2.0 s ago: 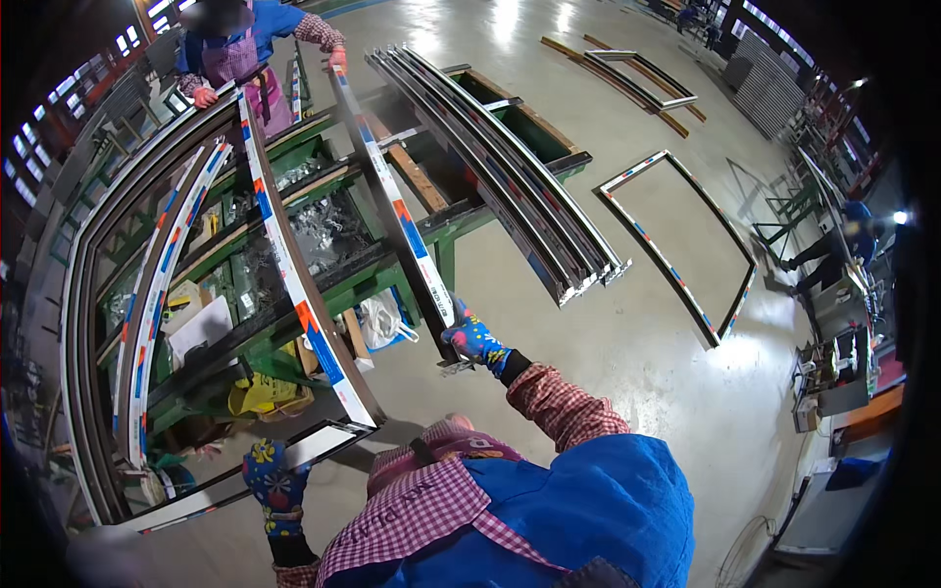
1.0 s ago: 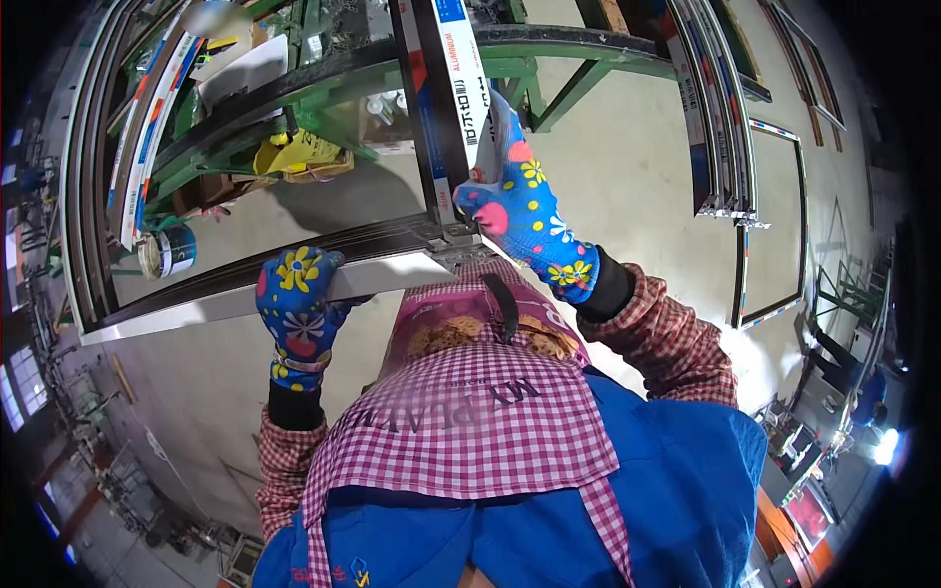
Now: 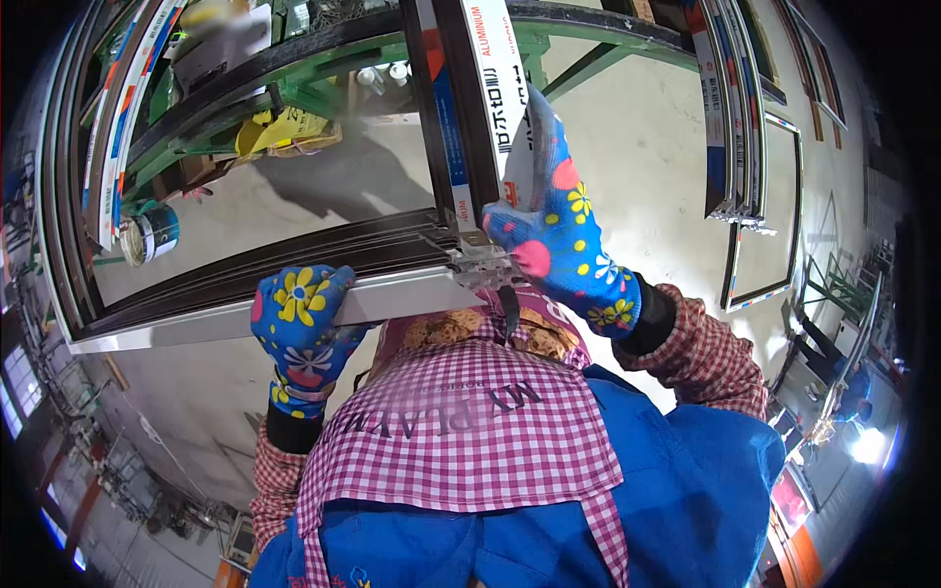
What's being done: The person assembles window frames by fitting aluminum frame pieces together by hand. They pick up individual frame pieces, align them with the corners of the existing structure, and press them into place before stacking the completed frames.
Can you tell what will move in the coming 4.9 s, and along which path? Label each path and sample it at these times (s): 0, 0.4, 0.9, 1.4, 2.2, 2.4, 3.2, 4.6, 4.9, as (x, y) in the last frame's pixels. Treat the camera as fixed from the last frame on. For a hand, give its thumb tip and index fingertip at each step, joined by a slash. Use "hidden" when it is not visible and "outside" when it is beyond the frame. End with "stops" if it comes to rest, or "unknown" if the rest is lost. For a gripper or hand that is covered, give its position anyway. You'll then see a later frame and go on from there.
long aluminum side profile with corner connectors: (485, 71) (452, 72) (432, 69) (462, 5) outside outside (9, 271) stops
aluminum cross rail with plain silver edge: (272, 301) (276, 304) (290, 307) (256, 287) (251, 245) stops
brown aluminum cross rail with printed film: hidden hidden hidden hidden (123, 61) (139, 50) (51, 227) (99, 317) (89, 331)
left hand: (381, 306)/(348, 275) (380, 317)/(351, 284) (377, 315)/(358, 278) (382, 299)/(345, 272) (124, 202)/(110, 193) (127, 182)/(100, 165) (75, 374)/(66, 363) (104, 320)/(107, 303) (110, 306)/(105, 288)
right hand: (477, 209)/(535, 95) (454, 246)/(470, 174) (458, 258)/(461, 177) (413, 221)/(426, 153) (563, 161)/(580, 116) (565, 158)/(589, 79) (53, 213)/(48, 208) (108, 340)/(92, 318) (93, 343)/(82, 326)

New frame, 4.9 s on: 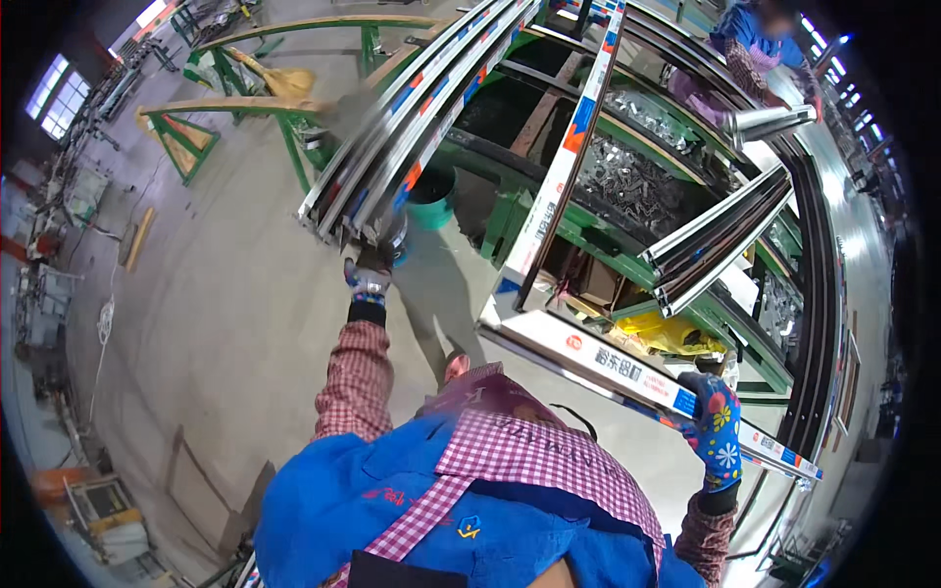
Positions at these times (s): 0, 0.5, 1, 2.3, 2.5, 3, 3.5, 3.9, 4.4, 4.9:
brown aluminum cross rail with printed film: (669, 391) (678, 408) (698, 413) (678, 405) (680, 407) (687, 416) (674, 407) (678, 410) (673, 413) (708, 416)
long aluminum side profile with corner connectors: (434, 110) (489, 111) (494, 98) (488, 148) (514, 165) (534, 176) (538, 181) (546, 179) (541, 187) (582, 128)
left hand: (343, 260)/(365, 236) (424, 226)/(465, 242) (427, 242)/(436, 238) (435, 241)/(441, 257) (458, 272)/(477, 264) (512, 280)/(499, 249) (495, 282)/(486, 278) (482, 282)/(504, 267) (445, 289)/(462, 271) (473, 234)/(488, 195)
right hand: (671, 412)/(689, 383) (673, 415)/(693, 397) (664, 420)/(689, 394) (670, 418)/(698, 400) (671, 421)/(700, 401) (671, 432)/(705, 403) (657, 430)/(688, 404) (663, 428)/(698, 404) (655, 431)/(692, 404) (632, 391)/(655, 363)

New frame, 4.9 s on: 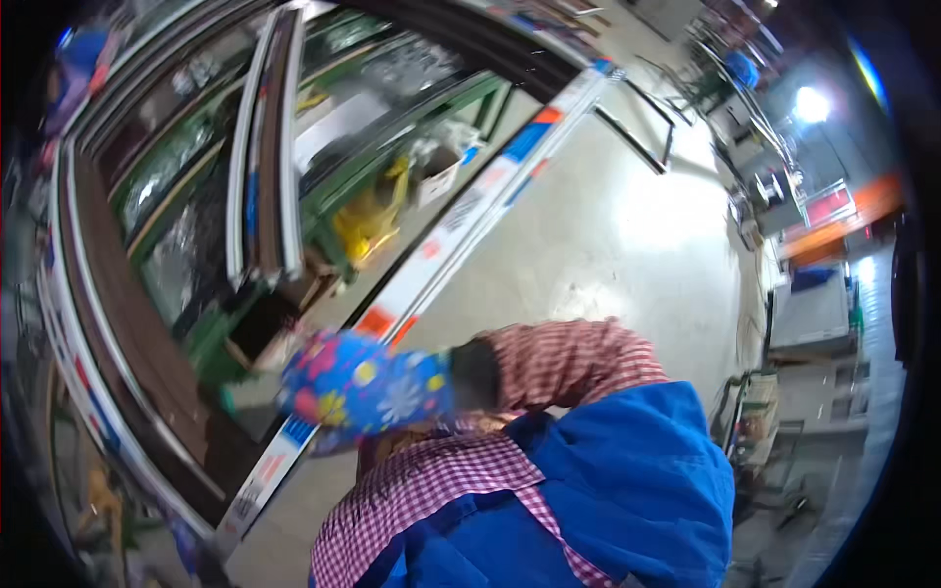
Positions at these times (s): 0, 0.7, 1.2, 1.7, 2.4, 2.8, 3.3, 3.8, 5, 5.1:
brown aluminum cross rail with printed film: (404, 294) (580, 98) (587, 84) (582, 96) (584, 93) (591, 87) (612, 71) (624, 70) (558, 132) (565, 135)
long aluminum side profile with corner connectors: (110, 353) (240, 150) stops
left hand: (188, 499)/(160, 476) (539, 171)/(512, 118) (596, 94)/(581, 67) (592, 94)/(579, 81) (591, 94)/(580, 79) (596, 86)/(587, 70) (607, 73)/(601, 67) (600, 57)/(591, 49) (572, 105)/(570, 104) (578, 106)/(577, 106)
right hand: (320, 423)/(295, 388) (631, 129)/(626, 111) (615, 68)/(610, 63) (614, 75)/(590, 73) (621, 66)/(611, 68) (612, 64)/(601, 67) (619, 68)/(605, 69) (612, 73)/(599, 65) (581, 67)/(579, 64) (578, 74)/(571, 63)

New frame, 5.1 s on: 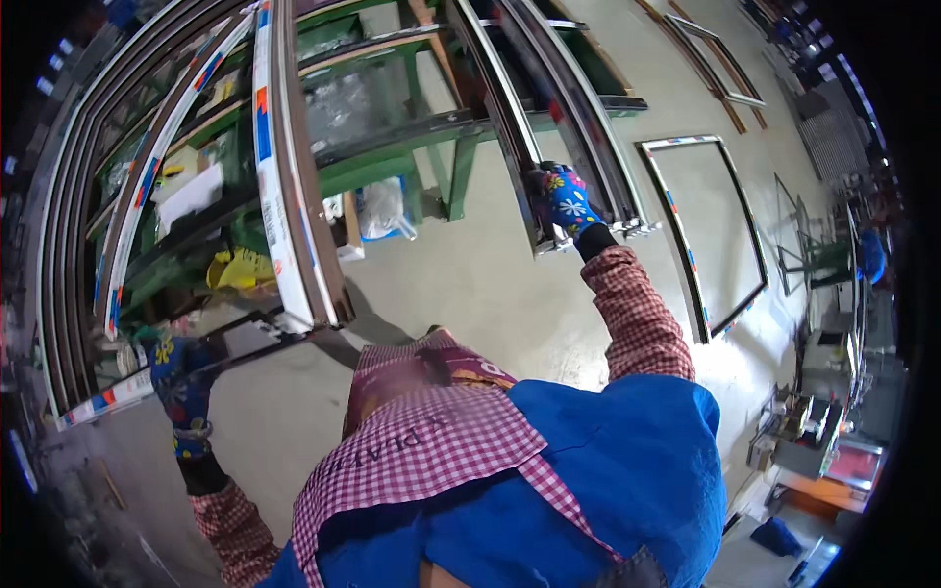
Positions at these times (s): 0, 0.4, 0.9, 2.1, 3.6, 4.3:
brown aluminum cross rail with printed film: (184, 370) (186, 351) (191, 351) (185, 405) (207, 366) (207, 366)
long aluminum side profile with corner connectors: (497, 96) (415, 116) (375, 136) (315, 173) (244, 105) (296, 48)
left hand: (206, 347)/(196, 349) (231, 346)/(202, 328) (235, 342)/(201, 327) (217, 352)/(208, 345) (207, 367)/(181, 316) (108, 286)/(107, 282)
right hand: (541, 196)/(541, 171) (467, 217)/(442, 218) (408, 219)/(404, 177) (308, 282)/(314, 239) (331, 209)/(349, 146) (485, 169)/(486, 127)

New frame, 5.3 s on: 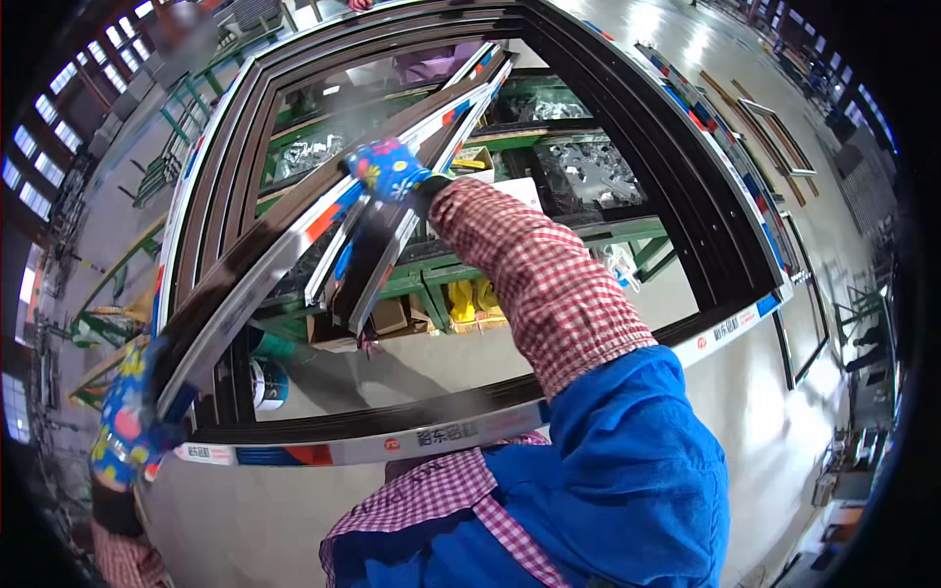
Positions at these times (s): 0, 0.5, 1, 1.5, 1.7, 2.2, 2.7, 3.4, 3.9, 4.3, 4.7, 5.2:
brown aluminum cross rail with printed film: (309, 228) (299, 220) (471, 376) (418, 363) (404, 371) (325, 436) (319, 458) (305, 444) (327, 451) (324, 453) (305, 458) (290, 467)
long aluminum side profile with corner connectors: hidden hidden hidden hidden (146, 334) (174, 294) (193, 276) (184, 290) (154, 340) (165, 341) (176, 345) (166, 352)
left hand: (176, 413)/(157, 346) (144, 448)/(133, 414) (171, 416)/(177, 389) (134, 419)/(133, 383) (135, 397)/(135, 384) (207, 381)/(202, 366) (220, 376)/(221, 378) (219, 393)/(225, 388) (143, 411)/(157, 401) (159, 418)/(168, 407) (167, 426)/(181, 404) (161, 443)/(181, 435)
right hand: (362, 177)/(360, 170) (253, 276)/(262, 257) (502, 407)/(527, 381) (546, 410)/(556, 380) (448, 443)/(428, 398) (267, 462)/(258, 437) (265, 469)/(252, 435) (257, 460)/(247, 432) (274, 465)/(248, 433) (271, 468)/(249, 437) (243, 476)/(250, 442) (242, 478)/(241, 449)

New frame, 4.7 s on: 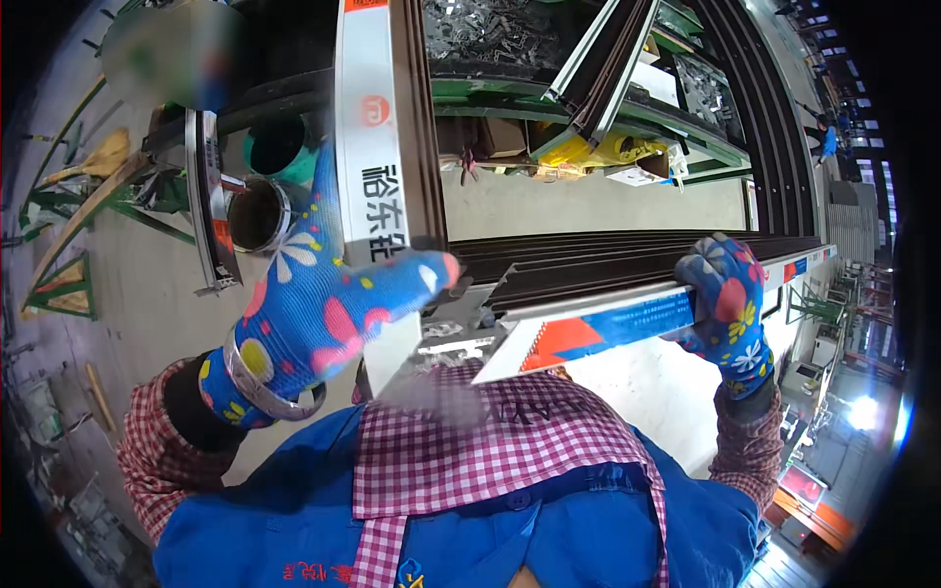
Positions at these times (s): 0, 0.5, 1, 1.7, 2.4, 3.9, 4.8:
brown aluminum cross rail with printed film: (698, 287) (687, 301) (669, 303) (826, 289) (835, 265) (821, 254) (813, 254)
long aluminum side profile with corner connectors: (385, 88) (387, 93) (390, 85) outside (766, 72) stops
long aluminum side profile with corner connectors: hidden hidden hidden hidden (828, 206) (775, 159) (808, 182)
left hand: (394, 279)/(384, 220) (380, 333)/(398, 296) (355, 329)/(385, 282) (703, 201)/(714, 141) (827, 265)/(829, 245) (822, 247)/(819, 229) (802, 256)/(813, 245)
right hand: (644, 332)/(689, 272) (635, 336)/(674, 285) (630, 327)/(658, 288) (787, 364)/(795, 344) (806, 262)/(808, 259) (773, 210)/(761, 204) (836, 222)/(819, 195)

